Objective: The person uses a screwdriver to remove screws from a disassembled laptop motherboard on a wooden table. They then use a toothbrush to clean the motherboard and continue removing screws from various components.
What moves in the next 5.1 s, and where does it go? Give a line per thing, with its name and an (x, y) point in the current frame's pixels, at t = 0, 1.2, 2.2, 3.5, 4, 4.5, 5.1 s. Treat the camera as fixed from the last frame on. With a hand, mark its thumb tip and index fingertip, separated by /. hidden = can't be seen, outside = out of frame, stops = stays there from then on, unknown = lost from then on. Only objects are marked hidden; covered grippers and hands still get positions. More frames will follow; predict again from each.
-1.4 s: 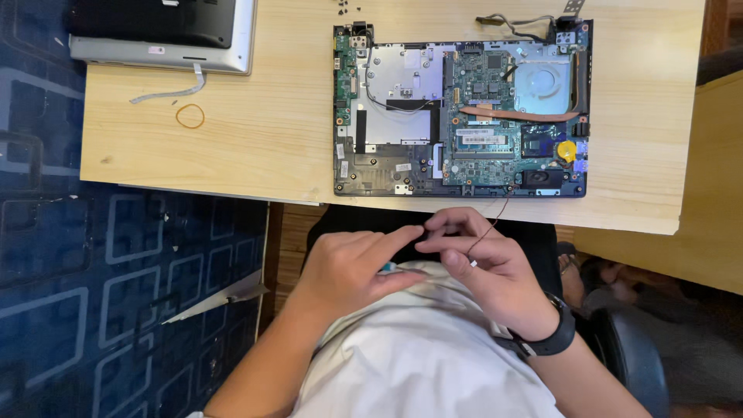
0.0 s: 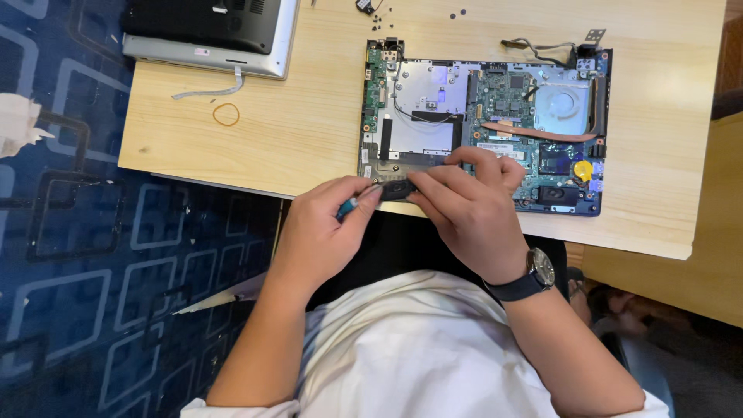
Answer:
small black laptop speaker: (395, 189) (407, 171) (402, 184) (398, 180) stops
small teal screwdriver with red cap: (347, 207) (373, 141) (325, 135) (312, 80) stops
left hand: (380, 198)/(375, 184) (413, 178)/(411, 108) (355, 144)/(373, 136) (414, 182)/(409, 174) (410, 187)/(408, 177) (407, 187)/(406, 175) (410, 192)/(403, 157)
right hand: (412, 190)/(412, 179) (473, 200)/(478, 182) (470, 196)/(474, 183) (468, 196)/(469, 183) (466, 192)/(466, 181) (464, 194)/(470, 171) (461, 196)/(469, 170)

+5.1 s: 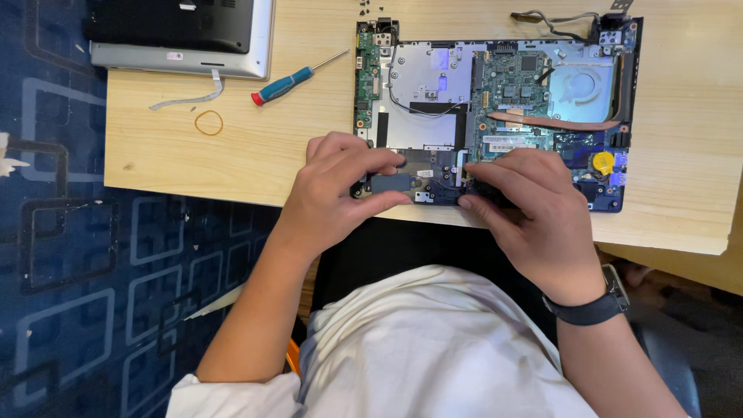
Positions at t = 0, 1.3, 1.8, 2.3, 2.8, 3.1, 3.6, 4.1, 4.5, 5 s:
left hand: (407, 198)/(397, 162) (413, 204)/(411, 185) (406, 193)/(399, 178) (401, 203)/(400, 175) (396, 200)/(398, 178) (396, 200)/(393, 180) (398, 197)/(397, 181) (400, 198)/(397, 183) (405, 204)/(392, 162) (373, 188)/(372, 177)
right hand: (464, 198)/(471, 170) (483, 193)/(476, 183) (484, 193)/(477, 183) (479, 193)/(468, 183) stops

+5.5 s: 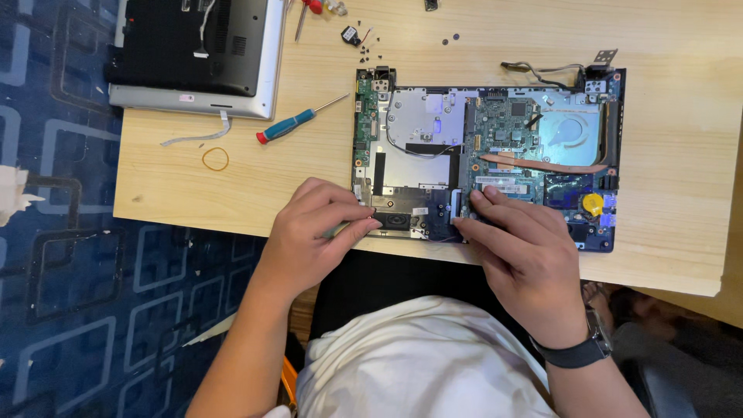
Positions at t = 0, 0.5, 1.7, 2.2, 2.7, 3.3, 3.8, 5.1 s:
small black laptop speaker: (391, 221) (391, 225) (394, 229) (394, 226) (392, 225) (394, 228) (399, 230) (372, 241)
open laptop chassis with motherboard: (485, 164) (485, 164) (485, 164) (485, 164) (485, 164) (485, 164) (486, 163) (469, 192)
white and orange toothbrush: hidden hidden hidden hidden (721, 134) (678, 68) (651, 66) (651, 66)
left hand: (377, 224)/(373, 217) (384, 236)/(383, 218) (386, 226)/(376, 205) (384, 222)/(376, 201) (382, 218)/(372, 200) (385, 221)/(374, 207) (383, 220)/(366, 181) (372, 202)/(360, 180)

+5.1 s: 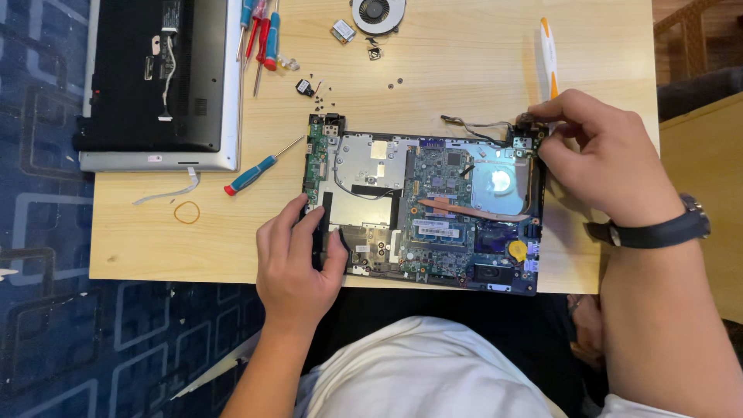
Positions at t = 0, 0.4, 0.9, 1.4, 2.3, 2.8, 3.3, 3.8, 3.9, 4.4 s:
open laptop chassis with motherboard: (424, 210) (417, 215) (418, 215) (419, 215) (417, 217) (416, 212) (407, 206) stops
white and orange toothbrush: (553, 84) (553, 84) (553, 84) (553, 84) (625, 90) (632, 58) (562, 167) (601, 99) (590, 87) (557, 132)
left hand: (334, 229)/(320, 211) (400, 287)/(354, 212) (399, 284)/(353, 214) (398, 284)/(354, 215) (398, 286)/(353, 216) (403, 282)/(353, 217) (401, 277)/(348, 213) stops
right hand: (558, 142)/(534, 121) (533, 151)/(530, 131) (535, 149)/(543, 139) (563, 123)/(537, 129) (588, 106)/(603, 74) (606, 47)/(587, 79) (540, 152)/(541, 155) (559, 81)/(543, 88) (544, 79)/(540, 86) (519, 112)/(506, 112)

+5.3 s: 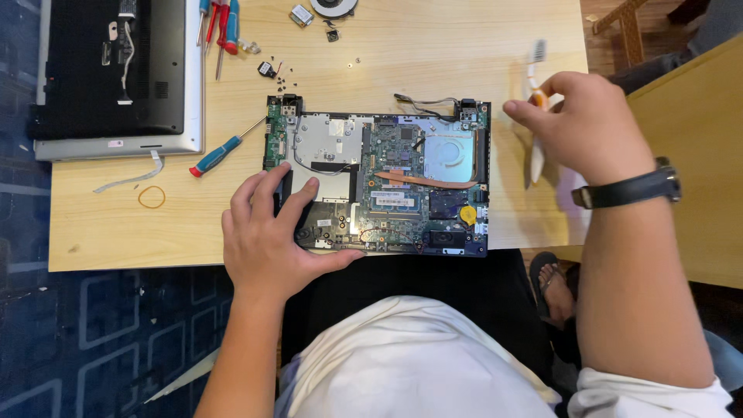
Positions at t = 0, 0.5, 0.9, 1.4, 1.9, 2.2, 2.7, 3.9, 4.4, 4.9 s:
white and orange toothbrush: (537, 107) (499, 106) (499, 106) (499, 106) (499, 106) (525, 82) (588, 61) (496, 133) (521, 19) (485, 71)
large red and black screwdriver: hidden hidden hidden (611, 147) (488, 79) (410, 10) stops
left hand: (361, 248)/(316, 189) (362, 247)/(317, 185) (361, 247)/(316, 186) (357, 249)/(312, 187) (359, 250)/(312, 185) (355, 250)/(308, 181) (351, 249)/(306, 177) (353, 245)/(306, 179) (352, 247)/(306, 177) (285, 208)/(273, 177)

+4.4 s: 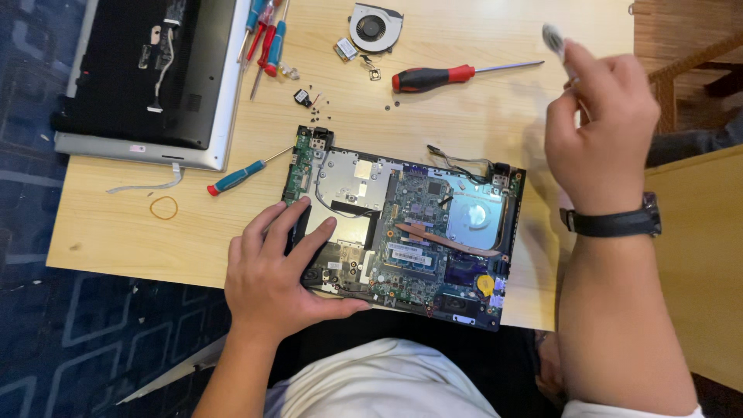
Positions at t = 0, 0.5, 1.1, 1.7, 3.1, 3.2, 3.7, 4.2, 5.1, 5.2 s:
small teal screwdriver with red cap: (244, 174) (244, 174) (220, 195) (576, 80) (562, 87) (544, 98) (503, 118) (538, 106) (602, 87) (609, 81)
white and orange toothbrush: (576, 87) (527, 127) (534, 126) stops
left hand: (372, 300)/(334, 225) (310, 259)/(301, 225) (225, 219)/(212, 208) (313, 37)/(313, 31) (305, 61)/(312, 50) (312, 80)/(311, 65) (313, 114)/(308, 77) (318, 88)/(312, 89) (320, 75)/(308, 78) (320, 79)/(314, 84)
right hand: (578, 100)/(560, 57) (537, 118)/(528, 98) (540, 130)/(530, 120) (536, 69)/(588, 55) (536, 67)/(549, 56) (519, 76)/(529, 64) (480, 100)/(483, 90) (513, 82)/(522, 72) (573, 61)/(587, 51) (585, 53)/(602, 48)

